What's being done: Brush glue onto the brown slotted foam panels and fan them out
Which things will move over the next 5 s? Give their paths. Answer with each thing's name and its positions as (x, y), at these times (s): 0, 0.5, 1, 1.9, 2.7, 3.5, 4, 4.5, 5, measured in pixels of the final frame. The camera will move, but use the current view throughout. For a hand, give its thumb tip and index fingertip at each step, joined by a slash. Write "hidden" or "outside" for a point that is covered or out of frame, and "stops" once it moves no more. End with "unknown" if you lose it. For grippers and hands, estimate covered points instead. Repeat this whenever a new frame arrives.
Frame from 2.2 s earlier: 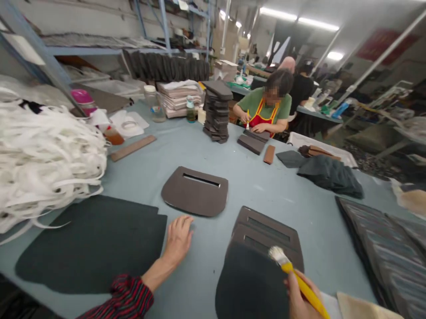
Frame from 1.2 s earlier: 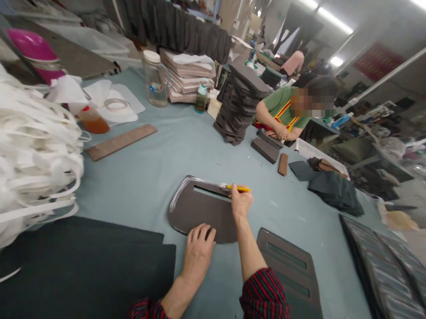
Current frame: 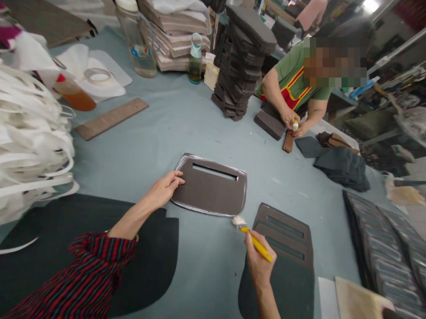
yellow-handled glue brush: (252, 237) (198, 176) (219, 174) (267, 225) (271, 218) (250, 207) (251, 222) outside outside
brown slotted foam panel: (209, 187) (209, 187) (209, 187) (209, 187) (209, 187) (202, 182) (164, 175) (246, 271) (269, 293)
left hand: (179, 179)/(182, 174) (207, 209)/(210, 198) (208, 208)/(211, 197) (228, 197)/(232, 193) (245, 211)/(241, 193) (229, 190)/(226, 189) unknown
right hand: (245, 235)/(246, 231) (201, 176)/(199, 174) (220, 173)/(218, 171) (266, 223)/(265, 220) (266, 217)/(262, 213) (244, 208)/(240, 204) (242, 223)/(241, 220) outside outside

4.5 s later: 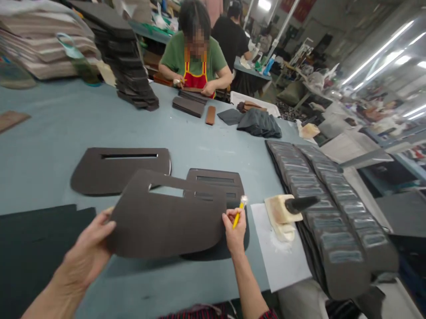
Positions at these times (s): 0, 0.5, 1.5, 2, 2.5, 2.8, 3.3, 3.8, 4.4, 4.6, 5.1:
yellow-handled glue brush: (239, 213) (264, 229) (261, 222) stops
brown slotted foam panel: (169, 217) (212, 232) (211, 230) (208, 231) (213, 229) (213, 230) (211, 229) stops
left hand: (139, 224)/(137, 212) (192, 234)/(183, 228) (188, 231)/(176, 226) (180, 230)/(173, 228) stops
right hand: (225, 214)/(232, 214) (254, 230)/(252, 232) (251, 223)/(250, 224) stops

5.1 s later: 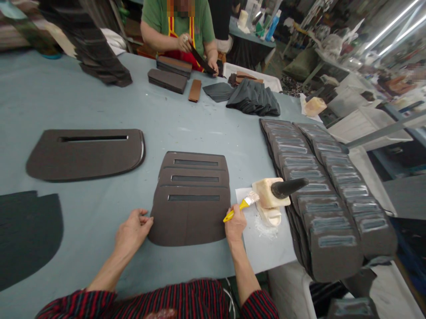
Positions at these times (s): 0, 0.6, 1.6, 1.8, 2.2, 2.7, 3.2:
yellow-handled glue brush: (241, 207) (242, 207) (238, 177) (237, 176) (238, 177) (237, 178) (233, 181)
brown slotted foam panel: (190, 216) (190, 215) (191, 219) (191, 215) (189, 218) (187, 214) (189, 206)
left hand: (152, 217)/(147, 213) (148, 216)/(141, 218) (161, 185)/(149, 180) (166, 184)/(156, 181) (168, 183)/(156, 179) (167, 181)/(154, 175) (166, 180)/(155, 173)
right hand: (232, 210)/(230, 211) (231, 210)/(233, 209) (225, 182)/(228, 179) (228, 183)/(227, 179) (227, 183)/(228, 178) (225, 183)/(227, 181) (223, 181)/(222, 182)

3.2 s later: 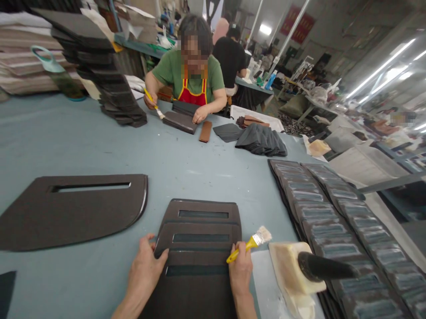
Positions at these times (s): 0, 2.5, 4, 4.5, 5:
yellow-handled glue brush: (249, 245) hidden outside (250, 289) (253, 274)
brown slotted foam panel: (193, 292) (202, 235) stops
dark green fabric sheet: (5, 294) outside outside (189, 284) (196, 275)
left hand: (166, 246)/(154, 234) outside unknown

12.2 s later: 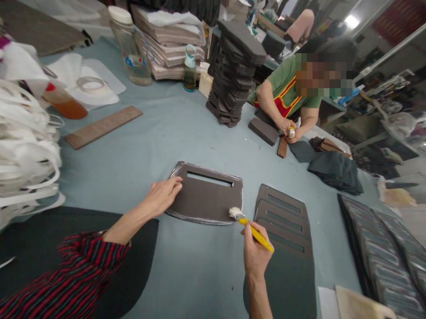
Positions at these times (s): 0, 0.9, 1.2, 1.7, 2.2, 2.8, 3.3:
yellow-handled glue brush: (251, 228) (199, 174) (241, 188) (261, 199) (260, 211) (266, 218) (258, 209)
left hand: (183, 186)/(185, 183) (199, 217)/(205, 207) (201, 216)/(208, 206) (204, 212)/(209, 206) (222, 224)/(227, 208) (225, 220)/(224, 212) (223, 223)/(225, 212)
right hand: (248, 224)/(248, 223) (201, 174)/(199, 172) (239, 184)/(236, 184) (258, 198)/(257, 194) (254, 209)/(250, 208) (258, 215)/(256, 212) (260, 209)/(256, 211)

